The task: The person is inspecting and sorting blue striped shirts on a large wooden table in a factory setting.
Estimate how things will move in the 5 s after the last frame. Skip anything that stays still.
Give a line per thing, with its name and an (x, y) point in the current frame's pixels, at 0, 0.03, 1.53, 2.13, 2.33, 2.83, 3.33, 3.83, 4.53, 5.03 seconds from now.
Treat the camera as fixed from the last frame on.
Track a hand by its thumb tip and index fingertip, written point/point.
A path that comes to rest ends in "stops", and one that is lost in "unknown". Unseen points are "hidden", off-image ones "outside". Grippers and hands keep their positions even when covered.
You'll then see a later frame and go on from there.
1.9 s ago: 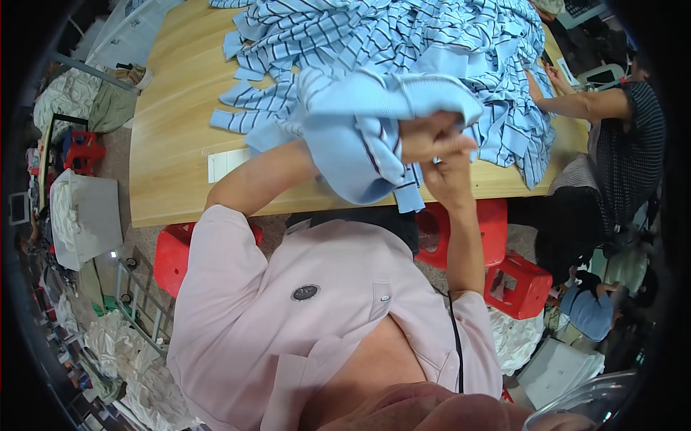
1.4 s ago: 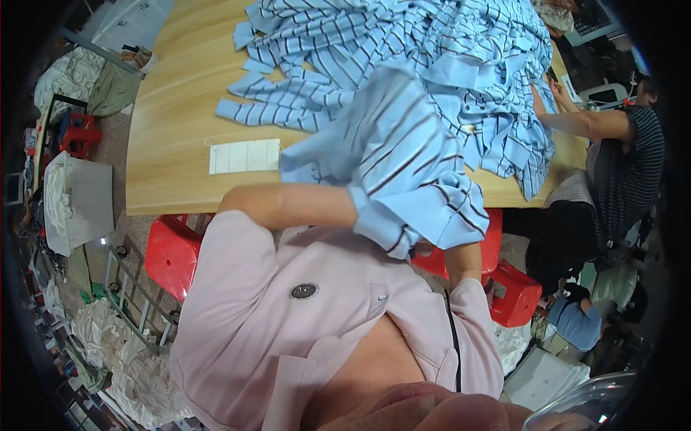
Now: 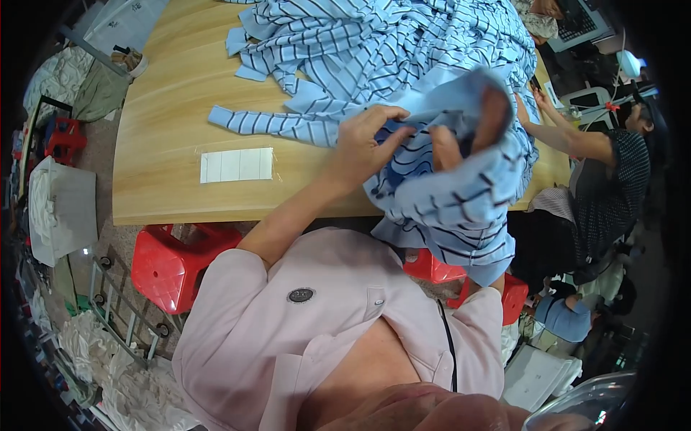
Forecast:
blue striped button shirt: (448, 183) (448, 187) (424, 115) (457, 115) (468, 116) (407, 90) (342, 148) (348, 153) (361, 140) (358, 136)
left hand: (409, 133)/(405, 115) (412, 137)/(407, 115) (375, 103)/(378, 92) (407, 155)/(389, 96) (399, 134)/(395, 117) outside (280, 209)/(287, 197) (339, 186)/(335, 175) (329, 157)/(335, 147) (324, 153)/(331, 144)
right hand: (434, 128)/(448, 90) (433, 131)/(450, 92) (477, 67)/(463, 33) unknown

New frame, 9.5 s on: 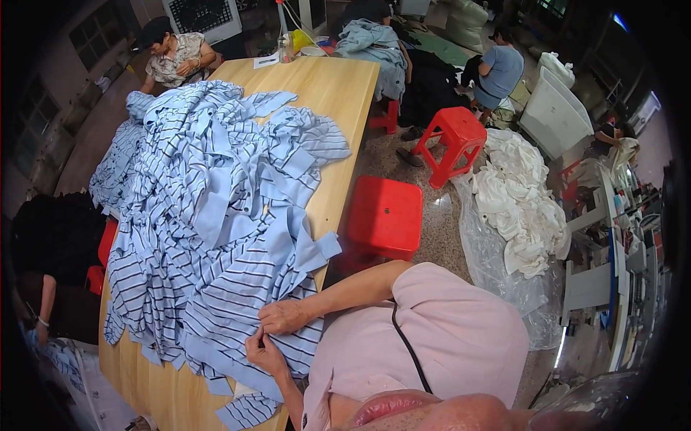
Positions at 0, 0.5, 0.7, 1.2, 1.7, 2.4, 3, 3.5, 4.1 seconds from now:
left hand: (265, 335)/(260, 327) (264, 336)/(262, 331) (269, 332)/(267, 329) (267, 319)/(263, 315) (266, 315)/(264, 315) (266, 319)/(265, 319) (268, 319)/(267, 320) (265, 320)/(267, 320) (274, 323)/(270, 321)
right hand: (275, 334)/(274, 328) (276, 323)/(269, 319) (274, 318)/(272, 314) (270, 310)/(269, 305) (282, 317)/(279, 314) (285, 324)/(277, 318) (280, 318)/(276, 315) (280, 320)/(278, 316) (280, 321)/(274, 320)

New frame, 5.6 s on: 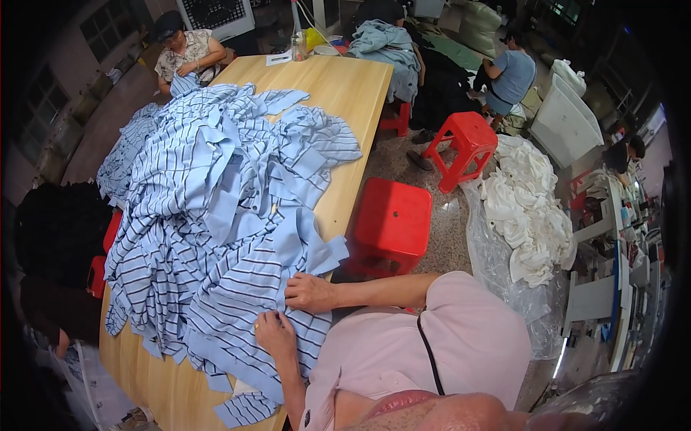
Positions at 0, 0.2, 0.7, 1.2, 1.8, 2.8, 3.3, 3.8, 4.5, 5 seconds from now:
left hand: (281, 318)/(276, 314) (281, 313)/(275, 307) (280, 304)/(275, 303) (282, 306)/(280, 303) (281, 302)/(280, 302) (281, 305)/(281, 304) (288, 308)/(285, 305) (285, 309)/(282, 308) (290, 308)/(287, 303) (291, 292)/(288, 288)
right hand: (294, 308)/(296, 305) (294, 309)/(288, 305) (292, 304)/(283, 298) (295, 306)/(293, 302) (296, 306)/(294, 302) (293, 307)/(292, 303) (295, 305)/(294, 302) (292, 301)/(294, 301) (304, 301)/(302, 292) (306, 295)/(303, 291)

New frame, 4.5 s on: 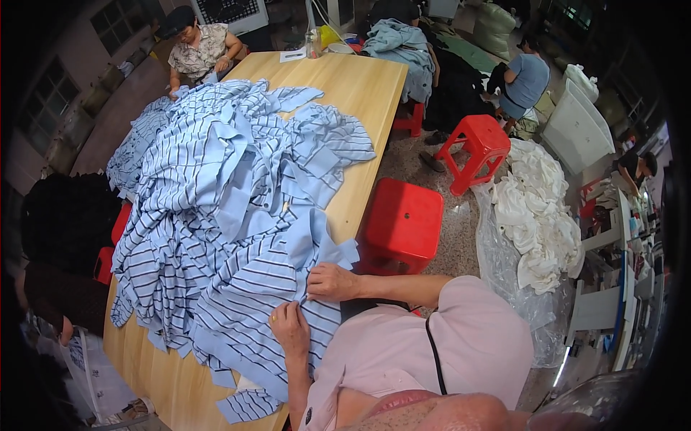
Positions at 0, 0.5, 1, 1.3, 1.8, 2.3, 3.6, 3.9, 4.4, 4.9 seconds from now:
left hand: (298, 308)/(294, 303) (298, 292)/(296, 288) (298, 290)/(296, 290) (298, 290)/(297, 290) (296, 290)/(296, 289) (306, 296)/(301, 292) (310, 291)/(306, 285) (311, 282)/(304, 273) (302, 274)/(297, 266) (308, 271)/(307, 270)
right hand: (311, 300)/(310, 292) (314, 295)/(311, 291) (315, 295)/(315, 292) (314, 291)/(313, 288) (312, 290)/(311, 288) (311, 292)/(309, 289) (327, 281)/(317, 276) stops

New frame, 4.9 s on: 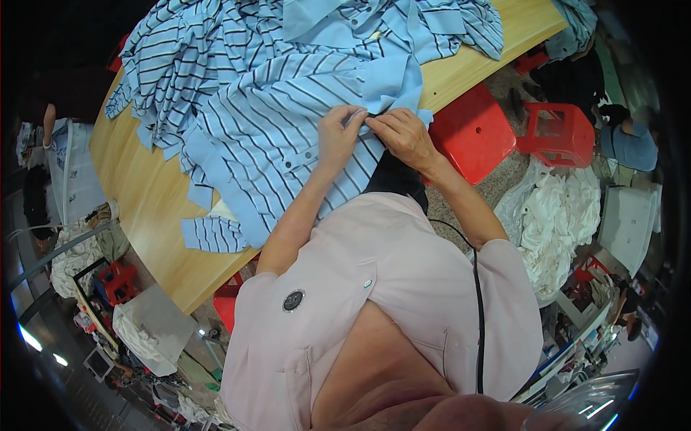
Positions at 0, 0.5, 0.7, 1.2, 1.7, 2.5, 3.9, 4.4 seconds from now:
blue striped button shirt: (299, 134) (299, 124) (302, 120) (302, 117) (301, 118) (300, 120) (295, 134) (289, 143)
left hand: (363, 113)/(362, 111) (351, 118)/(350, 119) (354, 117)/(353, 118) (352, 115)/(352, 116) (353, 123)/(354, 118) (348, 123)/(350, 118) (353, 133)/(358, 122) (288, 148)/(284, 133)
right hand: (381, 132)/(372, 121) (369, 130)/(367, 125) (369, 129)/(369, 125) (368, 126)/(368, 123) (365, 127)/(364, 123) (358, 124)/(363, 119) (369, 121)/(363, 112) (396, 113)/(391, 111)

